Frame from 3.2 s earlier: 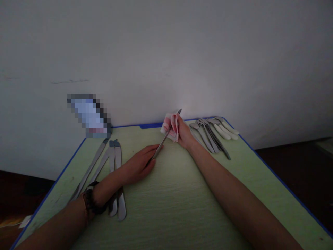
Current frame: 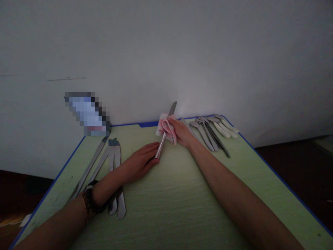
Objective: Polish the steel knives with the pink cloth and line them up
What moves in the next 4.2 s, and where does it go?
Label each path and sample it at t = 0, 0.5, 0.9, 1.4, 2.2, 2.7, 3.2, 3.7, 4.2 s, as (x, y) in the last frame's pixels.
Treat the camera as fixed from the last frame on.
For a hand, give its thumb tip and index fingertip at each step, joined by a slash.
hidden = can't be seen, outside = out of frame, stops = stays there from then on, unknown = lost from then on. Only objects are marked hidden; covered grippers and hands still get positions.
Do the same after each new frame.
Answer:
steel table knife: (166, 131) (166, 130) (164, 128) (165, 129) (166, 126) (166, 122) (165, 120) stops
pink cloth: (166, 128) (166, 129) (163, 131) (165, 128) (163, 133) (159, 137) (157, 140) stops
left hand: (158, 160)/(165, 150) (158, 160)/(166, 152) (159, 160)/(165, 153) (155, 153)/(158, 155) (155, 155)/(156, 158) (152, 150)/(153, 157) stops
right hand: (166, 117)/(165, 121) (165, 116)/(164, 122) (163, 123)/(162, 129) (167, 116)/(165, 122) (165, 124)/(165, 130) (159, 133)/(162, 139) (156, 141)/(155, 140) (155, 142)/(154, 141) (154, 143)/(154, 142)

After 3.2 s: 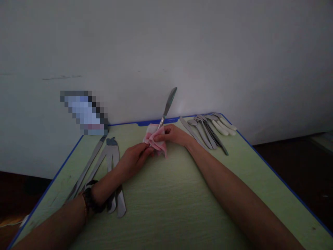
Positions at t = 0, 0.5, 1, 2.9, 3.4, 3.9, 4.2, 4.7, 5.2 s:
steel table knife: (163, 119) (162, 118) (162, 117) (164, 117) (165, 126) (165, 122) (167, 129) (159, 129) (160, 132)
pink cloth: (156, 139) (156, 141) (155, 141) (156, 140) (157, 136) (157, 132) (168, 120) (160, 127) (164, 123)
left hand: (152, 148)/(152, 156) (154, 149)/(154, 156) (153, 149)/(153, 155) (153, 151)/(155, 154) (154, 153)/(148, 161) (153, 150)/(149, 158) (154, 154)/(150, 162) (151, 146)/(155, 148) (152, 148)/(155, 150)

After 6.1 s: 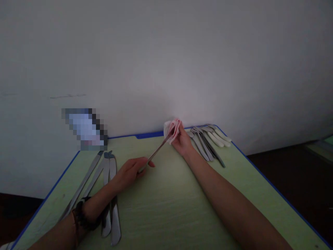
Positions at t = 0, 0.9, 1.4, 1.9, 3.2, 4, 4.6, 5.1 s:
pink cloth: (172, 130) (159, 141) (165, 136) hidden (161, 143) (167, 138) (163, 139) (166, 138)
left hand: (146, 158)/(152, 167) (149, 163)/(146, 174) (153, 167)/(148, 173) (149, 164)/(152, 163) (149, 164)/(148, 164) (150, 166)/(149, 166) (151, 168)/(150, 168) (151, 166)/(149, 169)
right hand: (177, 120)/(176, 121) (161, 131)/(160, 136) (170, 122)/(167, 128) unknown

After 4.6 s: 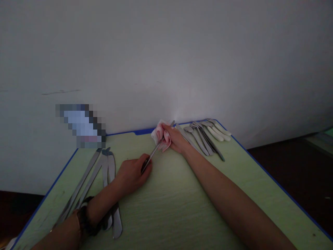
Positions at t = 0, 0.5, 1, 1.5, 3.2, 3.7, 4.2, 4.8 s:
pink cloth: (162, 135) (165, 134) (163, 134) (165, 134) hidden (169, 133) (166, 132) (163, 132)
left hand: (150, 164)/(149, 164) (150, 162)/(148, 165) (150, 161)/(149, 164) (151, 162)/(149, 164) (151, 163)/(150, 161) (150, 163)/(150, 161) (150, 161)/(151, 160) (146, 160)/(152, 147)
right hand: (162, 121)/(161, 128) (170, 116)/(164, 124) (168, 117)/(162, 127) (173, 116)/(164, 124) unknown

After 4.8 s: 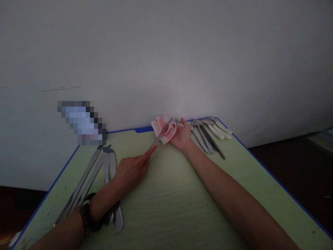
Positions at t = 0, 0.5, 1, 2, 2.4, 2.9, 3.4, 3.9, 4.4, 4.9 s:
steel table knife: (156, 140) (154, 140) (157, 146) (157, 148) (156, 147) (156, 147) (153, 148) (155, 133) (159, 132) (156, 134)
pink cloth: (164, 130) (162, 125) (165, 126) (171, 128) (166, 130) (166, 130) (158, 133) (161, 128) stops
left hand: (147, 158)/(153, 145) (146, 159)/(153, 146) (146, 165)/(156, 158) (146, 168)/(158, 160) (147, 167)/(157, 160) (148, 164)/(156, 161) (149, 162)/(156, 159) (141, 145)/(148, 143) (143, 144)/(151, 150) (141, 145)/(144, 144)
right hand: (179, 116)/(170, 119) (168, 119)/(167, 120) unknown

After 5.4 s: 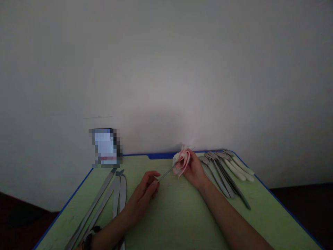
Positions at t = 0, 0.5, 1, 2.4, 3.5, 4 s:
pink cloth: (182, 161) (176, 163) (176, 164) hidden (170, 173) (168, 175)
left hand: (156, 179)/(159, 176) (164, 190)/(166, 178) (166, 195)/(166, 188) (167, 197)/(159, 204) (167, 196)/(162, 201) (164, 192)/(159, 205)

